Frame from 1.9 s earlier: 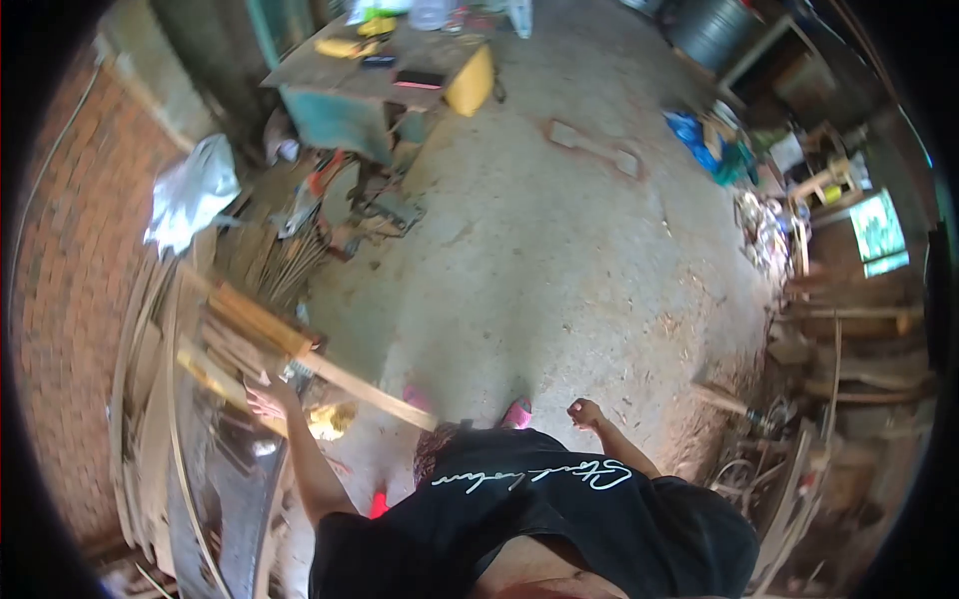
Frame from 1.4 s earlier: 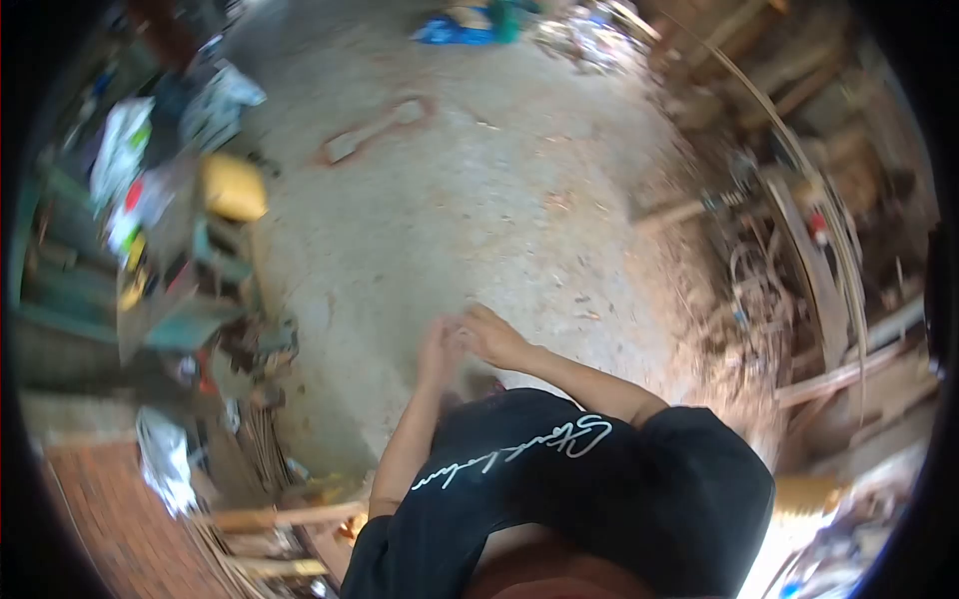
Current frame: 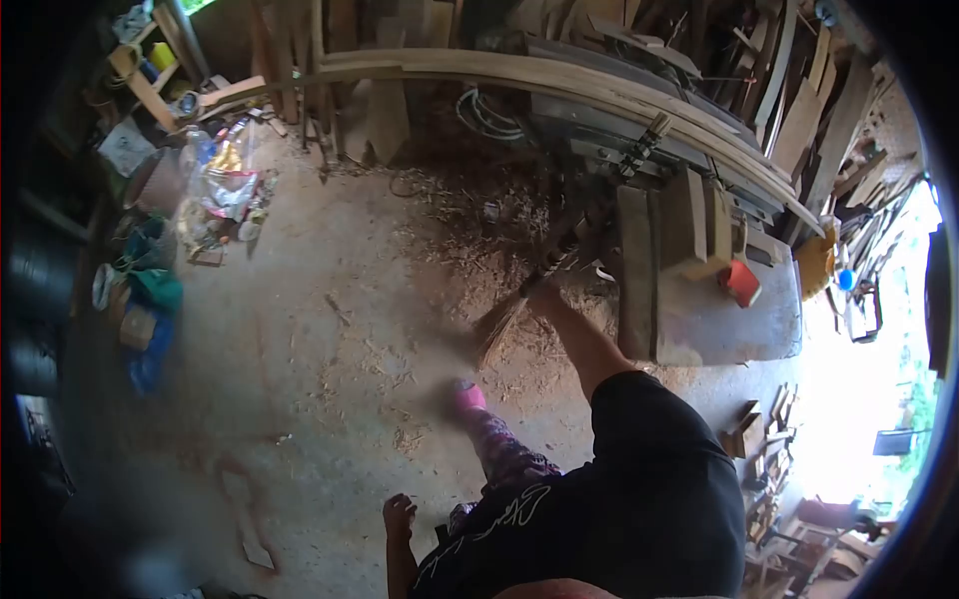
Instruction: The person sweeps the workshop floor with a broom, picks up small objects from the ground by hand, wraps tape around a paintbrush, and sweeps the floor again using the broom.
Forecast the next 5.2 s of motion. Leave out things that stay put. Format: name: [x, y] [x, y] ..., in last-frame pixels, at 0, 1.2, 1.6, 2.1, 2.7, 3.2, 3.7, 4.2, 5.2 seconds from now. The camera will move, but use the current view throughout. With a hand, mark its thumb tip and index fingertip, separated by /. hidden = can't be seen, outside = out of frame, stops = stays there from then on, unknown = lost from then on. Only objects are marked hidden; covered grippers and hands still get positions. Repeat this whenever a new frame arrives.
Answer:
straw broom with black-wrapped handle: [542, 273] [430, 286] [279, 394] [223, 473] [299, 465] [223, 453] [235, 410] [228, 403] [291, 319]
left hand: [405, 498]/[403, 496] [325, 390]/[335, 400] [279, 382]/[296, 383] [225, 451]/[235, 455] [333, 470]/[329, 468] [262, 458]/[263, 461] [247, 434]/[247, 428] [251, 423]/[251, 423] [309, 345]/[305, 343]
right hand: [529, 294]/[531, 288] [422, 290]/[431, 279] [291, 439]/[295, 402] [248, 518]/[256, 510] [282, 554]/[288, 550] [240, 504]/[243, 508] [224, 495]/[232, 489] [230, 465]/[231, 473] [258, 391]/[259, 398]

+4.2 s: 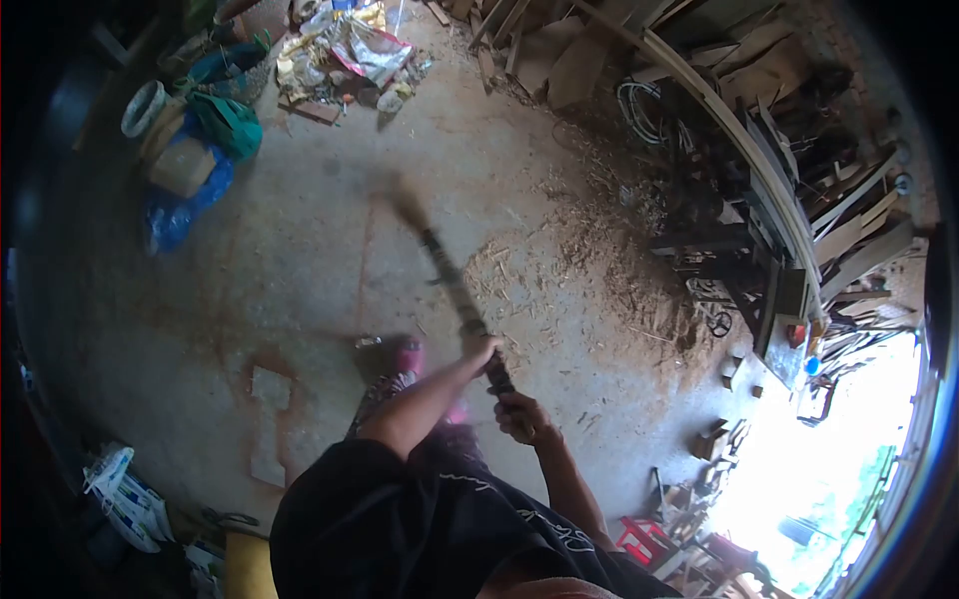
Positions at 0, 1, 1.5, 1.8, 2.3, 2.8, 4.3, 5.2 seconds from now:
straw broom with black-wrapped handle: [465, 307] [591, 241] [477, 157] [551, 117] [524, 106] [541, 108] [600, 111] [567, 103]
left hand: [501, 337]/[491, 336] [599, 275]/[590, 271] [517, 203]/[515, 205] [568, 155]/[561, 155] [535, 152]/[517, 151] [565, 160]/[556, 166] [615, 150]/[605, 157] [599, 153]/[593, 161]
right hand: [503, 391]/[499, 400] [587, 311]/[584, 318] [544, 221]/[544, 229] [550, 161]/[555, 166] [546, 111]/[543, 118] [587, 158]/[586, 166] [618, 143]/[620, 157] [612, 156]/[613, 164]

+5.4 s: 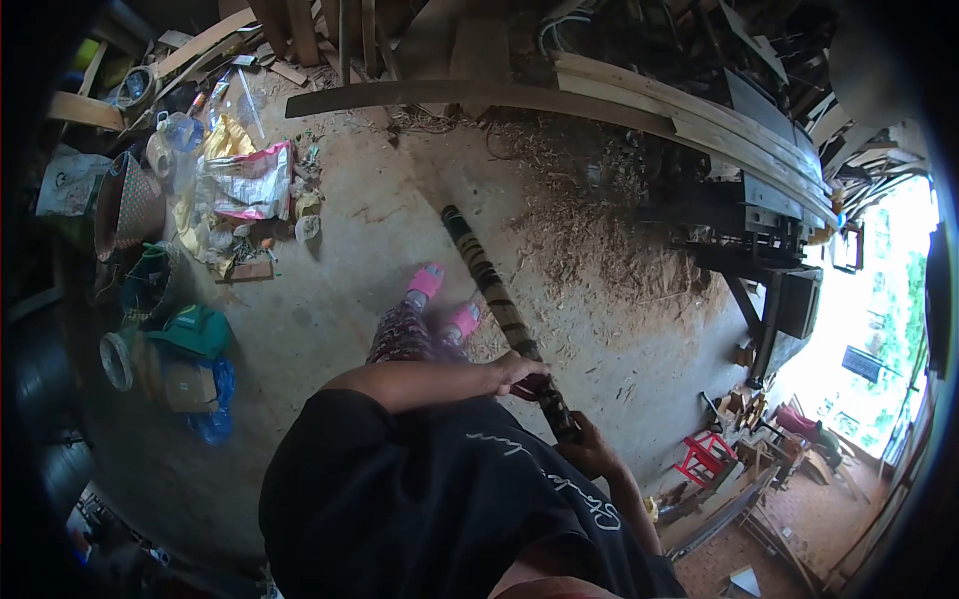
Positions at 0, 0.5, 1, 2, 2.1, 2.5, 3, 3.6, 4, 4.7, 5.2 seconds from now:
straw broom with black-wrapped handle: [493, 291] [475, 291] [413, 295] [490, 263] [487, 283] [489, 357] [366, 491] [427, 387] [367, 400] [318, 495] [374, 445]
left hand: [550, 368]/[546, 373] [538, 364]/[534, 370] [472, 338]/[474, 346] [524, 324]/[522, 332] [515, 339]/[513, 347] [479, 405]/[470, 403] [334, 497]/[333, 485] [394, 394]/[392, 385] [318, 414]/[314, 405] [291, 486]/[293, 472] [341, 445]/[341, 432]
right hand: [556, 447]/[564, 420] [548, 444]/[556, 414] [494, 408]/[496, 385] [508, 401]/[519, 389] [502, 410]/[509, 402] [418, 485]/[434, 470] [278, 506]/[290, 500] [315, 444]/[332, 429] [244, 442]/[266, 432] [255, 476]/[260, 473] [267, 472]/[284, 464]

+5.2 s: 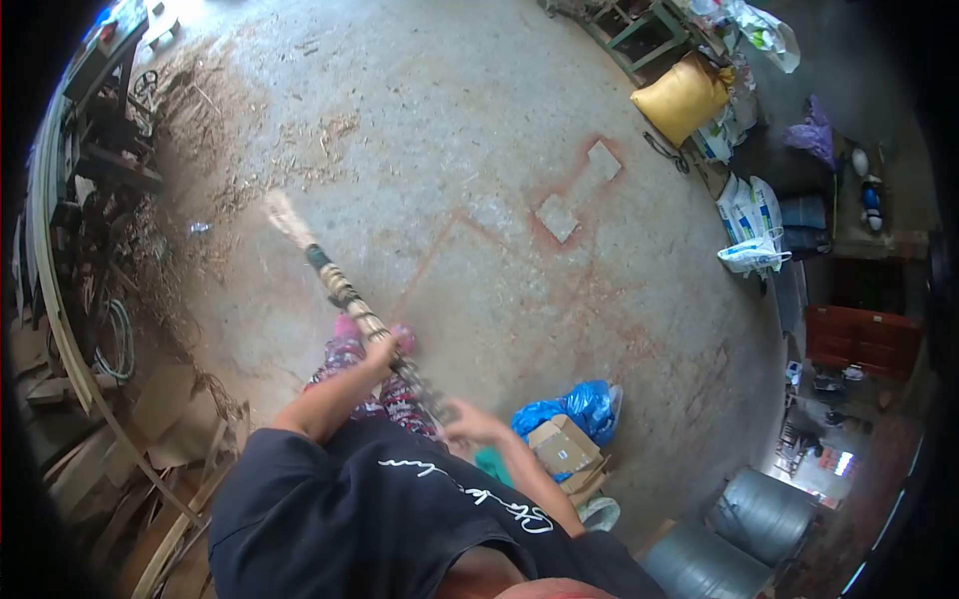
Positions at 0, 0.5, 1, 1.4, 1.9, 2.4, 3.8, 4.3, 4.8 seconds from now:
straw broom with black-wrapped handle: [361, 314] [505, 308] [372, 241] [535, 246] [493, 195] [635, 274] [490, 90] [622, 77] [529, 36]
left hand: [408, 336]/[400, 339] [517, 347]/[504, 347] [412, 274]/[406, 279] [546, 276]/[529, 282] [511, 228]/[502, 230] [620, 301]/[607, 301] [506, 115]/[499, 124] [635, 105]/[619, 113] [548, 62]/[541, 73]
right hand: [441, 435]/[436, 409] [471, 420]/[488, 401] [437, 375]/[436, 348] [493, 324]/[506, 320] [535, 305]/[529, 287] [602, 295]/[604, 304] [581, 134]/[565, 134] [650, 109]/[649, 113] [623, 67]/[609, 68]

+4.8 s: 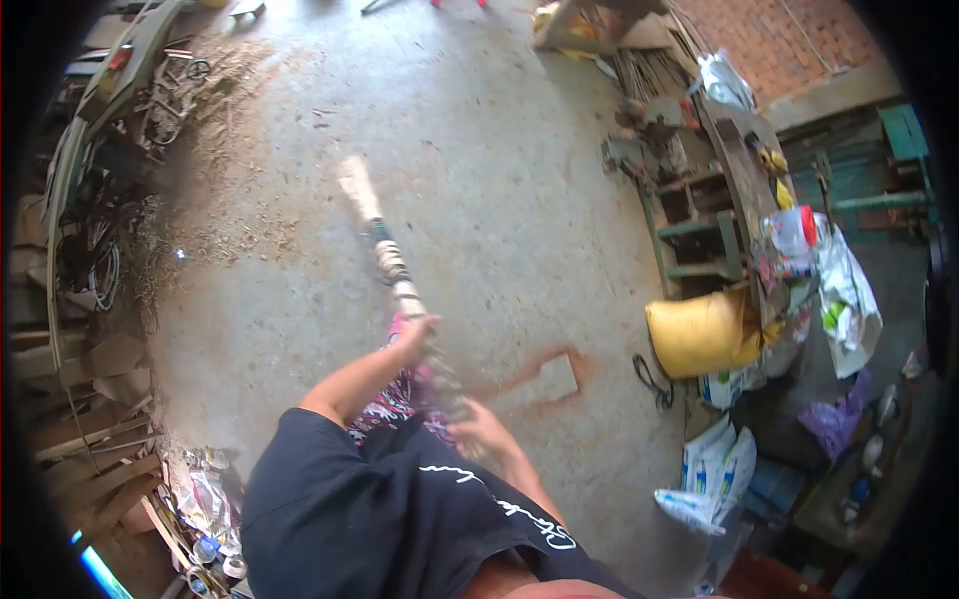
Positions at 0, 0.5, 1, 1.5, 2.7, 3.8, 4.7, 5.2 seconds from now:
straw broom with black-wrapped handle: [405, 294] [499, 253] [452, 162] [528, 148] [603, 39] outside outside outside
left hand: [440, 322]/[433, 326] [523, 285]/[516, 290] [487, 192]/[477, 200] [550, 179]/[544, 187] [627, 61]/[621, 68] [589, 9]/[587, 17] outside outside
right hand: [452, 428]/[455, 407] [483, 356]/[497, 343] [497, 258]/[497, 248] [582, 202]/[580, 203] [658, 68]/[653, 73] outside/[613, 3] outside outside

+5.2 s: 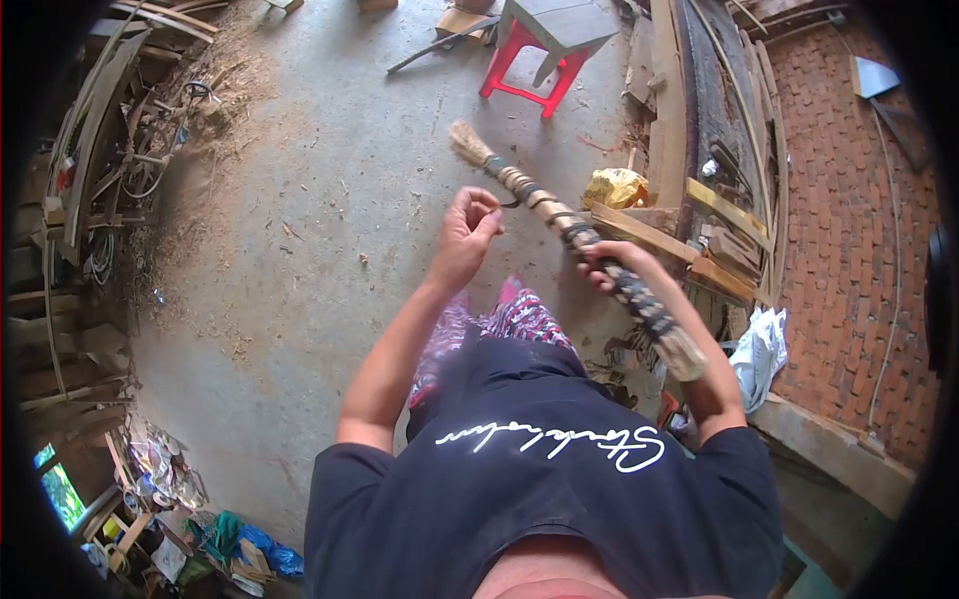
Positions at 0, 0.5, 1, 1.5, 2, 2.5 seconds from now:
straw broom with black-wrapped handle: [569, 228] [668, 129] [680, 108] [673, 90] [675, 132] [642, 149]
left hand: [503, 218]/[503, 209] [701, 52]/[762, 4] outside outside [509, 104]/[514, 111] [466, 160]/[465, 163]
right hand: [590, 248]/[586, 255] [684, 145]/[684, 150] [728, 134]/[723, 142] [677, 107]/[683, 113] [709, 169]/[704, 166] [647, 179]/[650, 181]

